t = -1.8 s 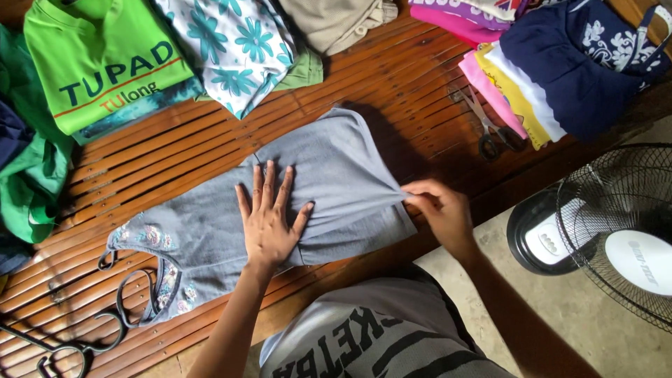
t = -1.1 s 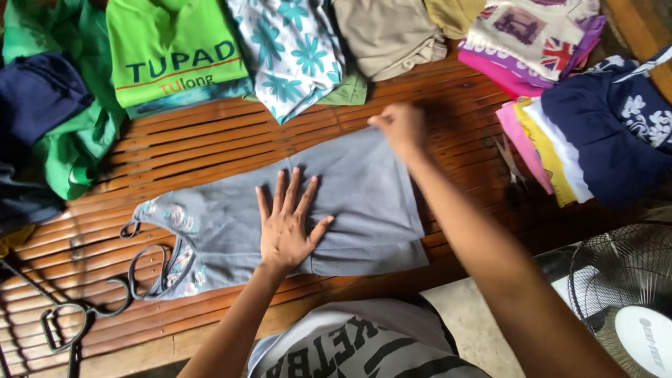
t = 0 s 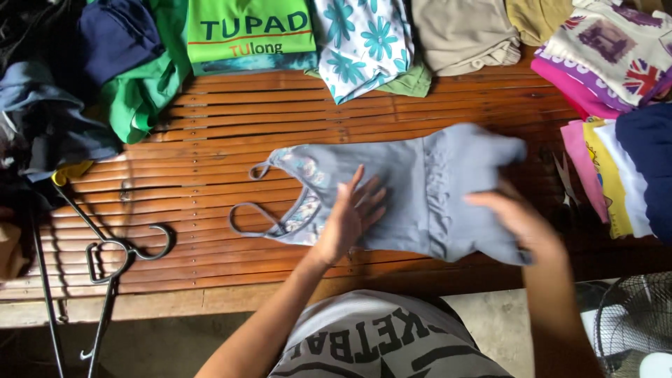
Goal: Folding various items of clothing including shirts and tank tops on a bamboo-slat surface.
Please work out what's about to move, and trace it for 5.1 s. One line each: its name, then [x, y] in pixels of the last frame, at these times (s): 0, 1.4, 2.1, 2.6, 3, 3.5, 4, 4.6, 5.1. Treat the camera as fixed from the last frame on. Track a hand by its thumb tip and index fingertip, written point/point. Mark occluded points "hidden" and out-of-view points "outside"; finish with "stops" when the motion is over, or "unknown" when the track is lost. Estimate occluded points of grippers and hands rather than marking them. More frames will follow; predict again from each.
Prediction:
grey strappy dress with floral trim: [404, 194] [374, 199] [564, 222] outside outside stops
black top with white lettering: [32, 29] [32, 29] [32, 29] [32, 29] [32, 29] [32, 29] [32, 29] [120, 71] [296, 66]
left hand: [338, 185]/[362, 166] [308, 183]/[351, 182] [378, 183]/[399, 185] [454, 181]/[481, 185] [347, 160]/[371, 148] [78, 242]/[83, 212] [88, 190]/[65, 167] [23, 14]/outside outside
right hand: [474, 199]/[466, 184] [396, 182]/[424, 147] [573, 210]/[588, 165] outside [465, 162]/[458, 158] [179, 226]/[143, 196] [94, 203]/[38, 160] [226, 91]/[208, 70] outside

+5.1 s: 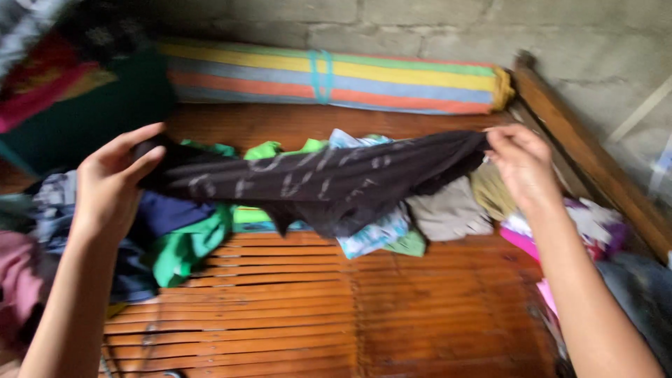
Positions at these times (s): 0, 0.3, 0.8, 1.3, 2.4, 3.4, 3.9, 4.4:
black top with white lettering: [326, 184] [397, 251] [401, 288] [396, 306] [372, 295] [430, 258] [405, 274] [385, 260]
left hand: [165, 158]/[164, 136] [261, 309]/[271, 285] [297, 301]/[294, 282] [366, 291]/[376, 297] [329, 248]/[348, 243] [342, 238]/[332, 207] [398, 217]/[404, 233] [250, 186]/[270, 185]
right hand: [495, 139]/[495, 135] [557, 250]/[559, 251] [490, 277]/[493, 266] [392, 273]/[403, 274] [371, 253]/[362, 247] [494, 162]/[473, 132] [443, 180]/[440, 135] [540, 157]/[542, 161]

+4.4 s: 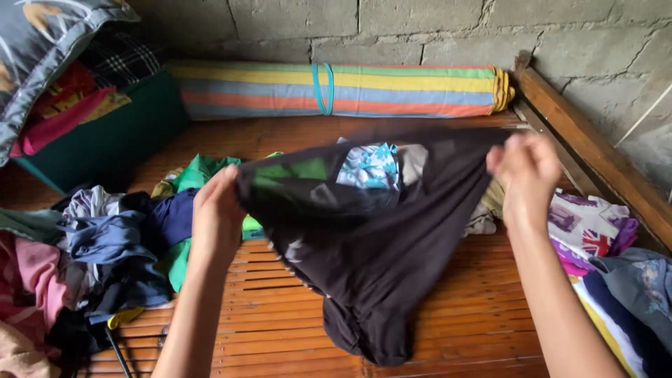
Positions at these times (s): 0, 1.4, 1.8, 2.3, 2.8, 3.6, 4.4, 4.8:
black top with white lettering: [362, 242] [326, 251] [364, 286] [347, 306] [360, 302] [373, 297] [390, 240] [364, 224]
left hand: [230, 169]/[249, 169] [230, 275]/[229, 278] [156, 282]/[146, 282] [282, 316]/[276, 291] [247, 360]/[234, 348] [323, 356]/[317, 351] [244, 185]/[243, 153] [219, 153]/[220, 141]
right hand: [512, 141]/[514, 145] [459, 242]/[465, 245] [498, 256]/[485, 227] [494, 293]/[485, 276] [526, 314]/[508, 279] [536, 287]/[525, 222] [604, 164]/[608, 131] [613, 110]/[594, 94]

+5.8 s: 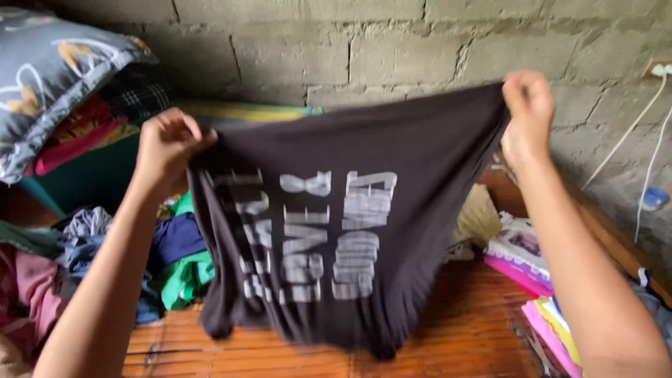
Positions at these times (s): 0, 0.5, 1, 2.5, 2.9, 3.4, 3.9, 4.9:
black top with white lettering: [336, 220] [341, 285] [339, 334] [344, 222] [342, 205] [343, 202] [340, 307] [329, 331]
left hand: [214, 138]/[197, 139] [209, 333]/[219, 319] outside [215, 186]/[216, 187] [193, 174]/[191, 168] [209, 146]/[205, 140] [206, 345]/[206, 338] [251, 371]/[241, 368]
right hand: [507, 83]/[513, 82] [530, 303]/[535, 308] outside [517, 115]/[513, 110] [569, 82]/[556, 74] [533, 58]/[520, 57] [533, 287]/[525, 283] [450, 323]/[453, 323]

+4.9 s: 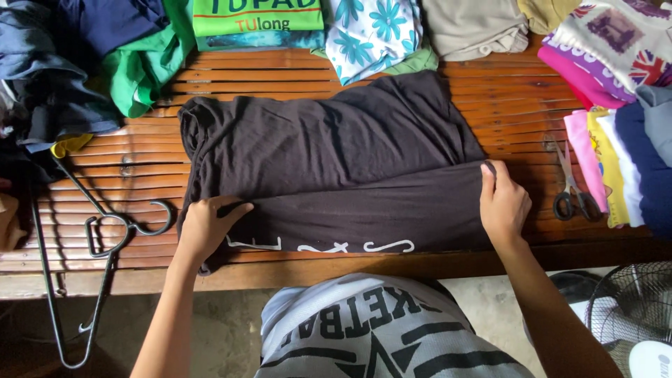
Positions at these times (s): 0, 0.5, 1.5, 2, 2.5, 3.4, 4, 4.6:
black top with white lettering: [336, 168] [330, 172] [413, 154] [408, 166] [405, 162] [414, 160] [414, 160] [373, 187]
left hand: [249, 207]/[238, 202] [328, 225]/[333, 185] [257, 250]/[248, 244] [267, 256]/[265, 227] [313, 249]/[319, 235] [329, 260]/[321, 223] [262, 226]/[260, 207] [187, 225]/[170, 203]
right hand: [485, 166]/[486, 165] [378, 202]/[393, 164] [349, 215]/[352, 170] [342, 220]/[343, 217] [353, 214]/[347, 211] [372, 200]/[378, 201] [370, 196]/[377, 172] [327, 224]/[342, 170]

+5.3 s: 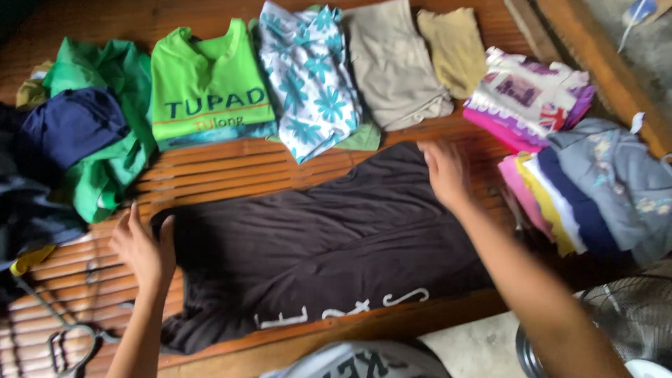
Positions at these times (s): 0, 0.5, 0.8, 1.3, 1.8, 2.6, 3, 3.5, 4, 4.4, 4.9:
black top with white lettering: [326, 247] [330, 214] [328, 215] [332, 207] [334, 219] [312, 231] [316, 232] [345, 225] [343, 226] [351, 234] outside
left hand: [175, 221]/[139, 205] [144, 202]/[141, 187] [140, 215]/[144, 202] [146, 184]/[139, 169] [143, 243]/[166, 229] [283, 258]/[267, 213] [282, 257]/[266, 214] [249, 233]/[289, 213] [308, 257]/[300, 215] [327, 268]/[313, 210] [442, 246]/[450, 193]
right hand: [426, 154]/[421, 147] [448, 106]/[447, 95] [482, 135]/[483, 128] [468, 114]/[466, 103] [491, 205]/[486, 198] [352, 224]/[368, 191] [389, 217]/[409, 195] [355, 214]/[362, 181] [367, 212]/[383, 175] [392, 215]/[390, 207] outside

